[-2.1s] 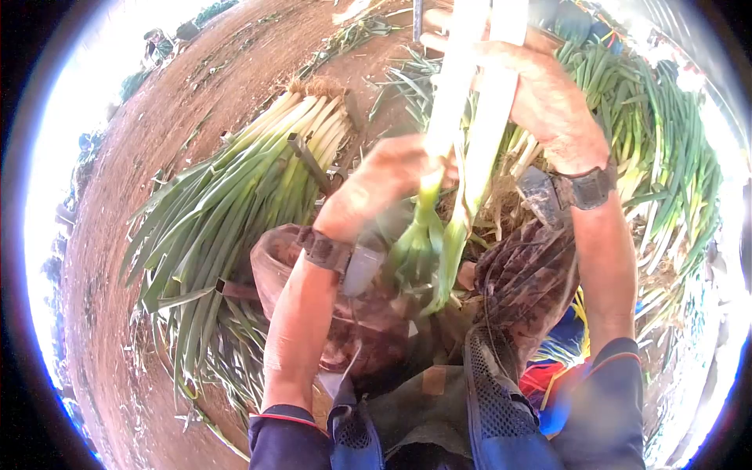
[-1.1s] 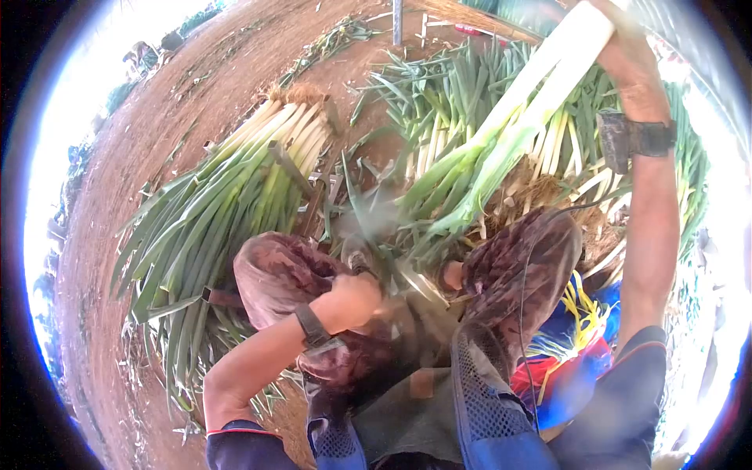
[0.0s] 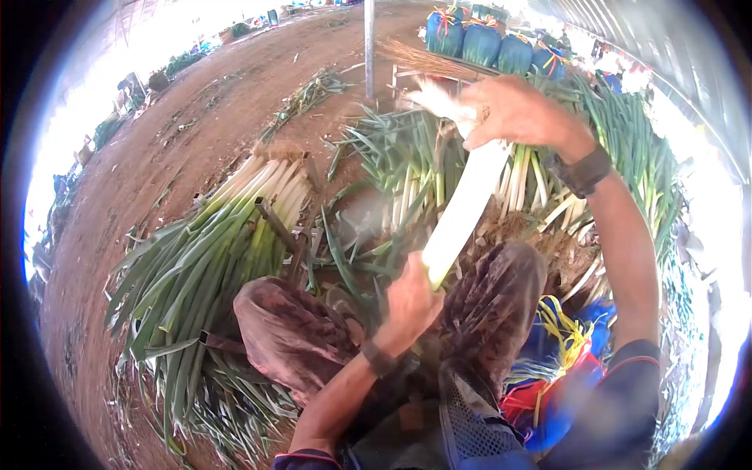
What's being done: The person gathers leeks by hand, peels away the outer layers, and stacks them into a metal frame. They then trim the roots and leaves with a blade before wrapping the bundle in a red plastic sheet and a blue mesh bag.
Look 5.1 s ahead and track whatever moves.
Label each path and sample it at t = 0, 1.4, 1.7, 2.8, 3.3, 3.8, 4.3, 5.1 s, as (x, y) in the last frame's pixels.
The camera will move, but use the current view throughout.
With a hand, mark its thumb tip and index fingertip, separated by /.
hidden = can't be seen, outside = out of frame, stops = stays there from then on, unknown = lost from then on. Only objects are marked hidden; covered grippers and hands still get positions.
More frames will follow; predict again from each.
small bunch of leeks: (456, 229) hidden (128, 295) hidden (161, 268) (235, 230) (251, 227) (255, 236)
right hand: (476, 131)/(467, 106) (187, 288)/(175, 220) unknown

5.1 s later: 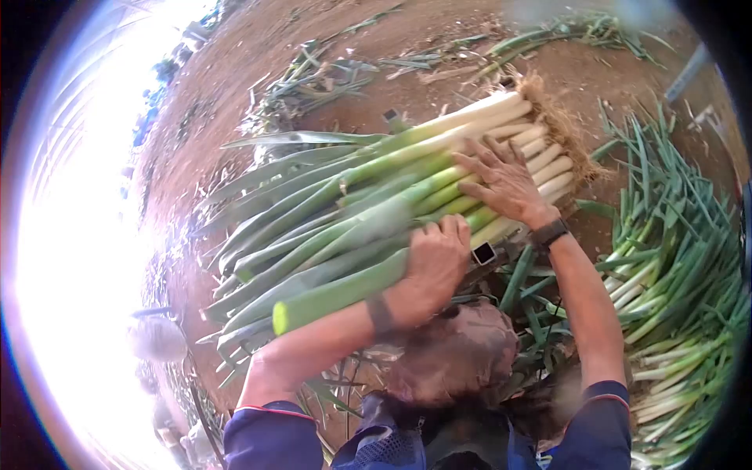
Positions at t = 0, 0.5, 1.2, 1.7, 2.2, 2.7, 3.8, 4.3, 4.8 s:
small bunch of leeks: (447, 241) (432, 261) stops
left hand: (451, 240)/(452, 217) (313, 307)/(331, 267) (297, 344)/(301, 290) (366, 152)/(345, 140) (322, 213)/(295, 192) (317, 209)/(306, 175) (361, 111)/(360, 103) (388, 143)/(404, 143) (350, 78)/(353, 74)
right hand: (467, 185)/(463, 147) (470, 183)/(461, 153) (469, 186)/(463, 155) (458, 183)/(456, 133) (455, 160)/(450, 121) (457, 161)/(453, 125) stops

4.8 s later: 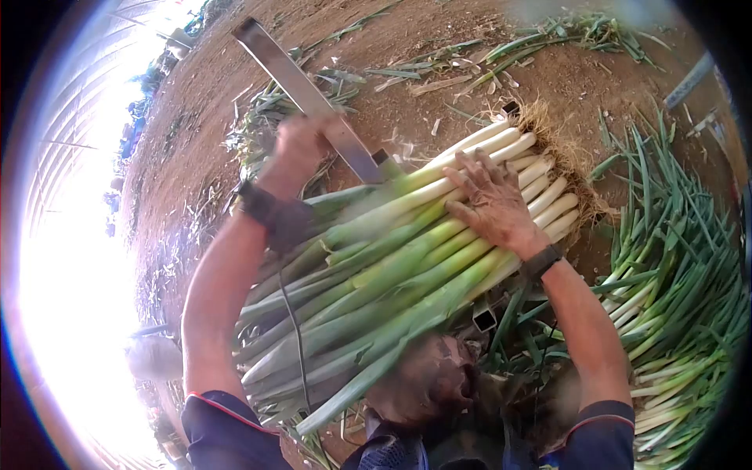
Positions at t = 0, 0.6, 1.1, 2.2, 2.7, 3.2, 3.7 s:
flat metal clamping bar: (311, 103) (439, 319) (433, 289) (468, 300) (470, 330) (461, 321) (474, 310)
handful of leek leaf scraps: hidden hidden hidden (568, 342) (568, 342) (499, 403) (558, 299)
left hand: (332, 111)/(336, 105) (484, 425)/(506, 392) (488, 376)/(485, 376) (516, 375)/(508, 363) (503, 375)/(505, 359) (505, 378)/(512, 363) (506, 382)/(511, 366)
right hand: (451, 204)/(450, 165) (449, 208)/(451, 165) (453, 213)/(455, 166) (603, 264)/(580, 238) (509, 369)/(540, 346) (465, 399)/(474, 384) (556, 289)/(553, 276)

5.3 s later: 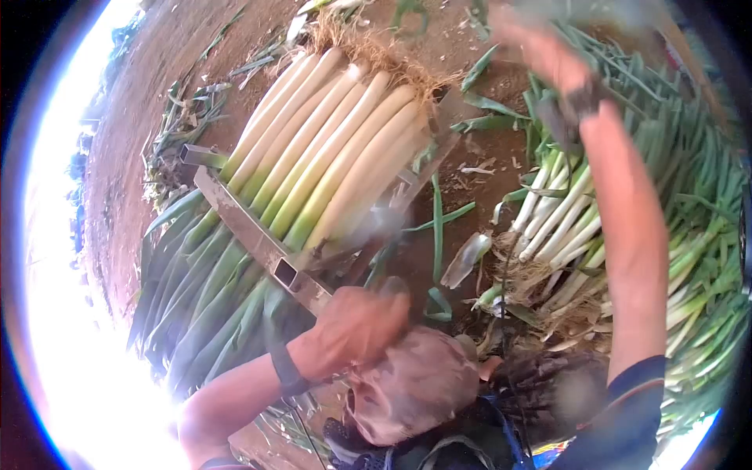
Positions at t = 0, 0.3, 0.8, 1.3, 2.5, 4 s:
metal frame with stacked leeks: (270, 217) (270, 217) (281, 292) (280, 292) (449, 404) (449, 404)
flat metal clamping bar: (261, 244) (263, 273) (260, 314) (265, 301) (272, 366) hidden
left hand: (395, 319)/(388, 310) (384, 316)/(375, 316) (346, 419)/(353, 401) (352, 416)/(358, 396) (359, 393)/(360, 380) (322, 357)/(319, 342)
right hand: (501, 24)/(492, 16) (487, 294)/(497, 293) (505, 247)/(501, 262) (474, 236)/(470, 245) outside (501, 437)/(498, 436)

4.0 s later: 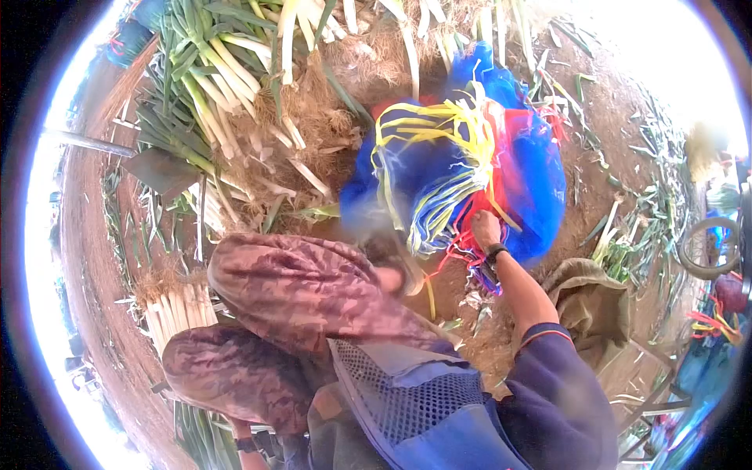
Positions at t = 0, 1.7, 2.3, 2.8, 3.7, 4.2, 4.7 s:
bundle of blue mesh bags: (535, 200) (585, 244) stops
red plastic bag: (508, 159) (504, 163) (505, 156) (480, 208) (378, 287) (343, 270) (245, 314)
red plastic bag: hidden hidden hidden hidden hidden (424, 224) (435, 161)
left hand: (227, 387)/(219, 383) (165, 378)/(156, 372) (180, 377)/(175, 371) (310, 310)/(310, 301) (325, 295)/(316, 253) (295, 287)/(291, 257) (201, 324)/(198, 306)
right hand: (474, 215)/(476, 218) (514, 166)/(517, 161) (492, 187)/(492, 183) (507, 180)/(503, 183) (469, 224)/(440, 206) (383, 224)/(385, 221) (485, 137)/(490, 115)

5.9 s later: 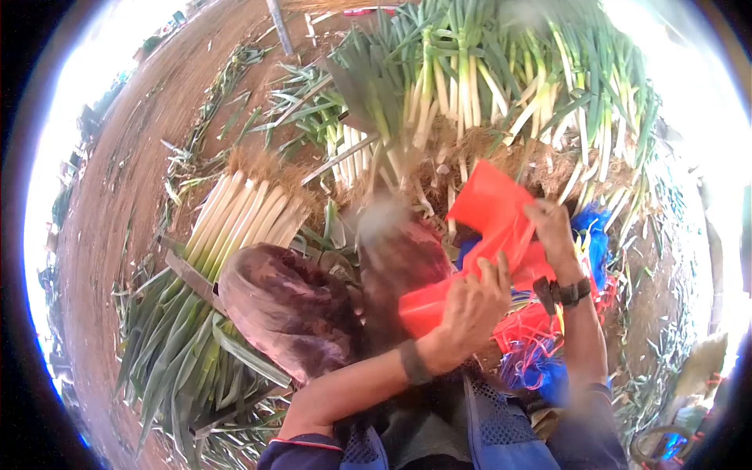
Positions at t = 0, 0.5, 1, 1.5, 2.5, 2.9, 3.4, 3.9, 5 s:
red plastic bag: (476, 247) (461, 232) (486, 268) (531, 297) (501, 303) (472, 295) (486, 298) (511, 307) (504, 289)
left hand: (485, 287)/(493, 255) (489, 277)/(493, 258) (510, 291)/(511, 281) (513, 257)/(500, 238) (499, 282)/(503, 244) (484, 283)/(480, 234) (459, 273)/(455, 238) (476, 279)/(474, 251) (457, 260)/(454, 260)
right hand: (527, 204)/(522, 208) (516, 243)/(504, 232) (517, 249)/(511, 257) (526, 253)/(531, 256) (556, 252)/(576, 222) (513, 270)/(493, 278) (538, 251)/(530, 249) (532, 258)/(537, 265) (542, 245)/(541, 248)

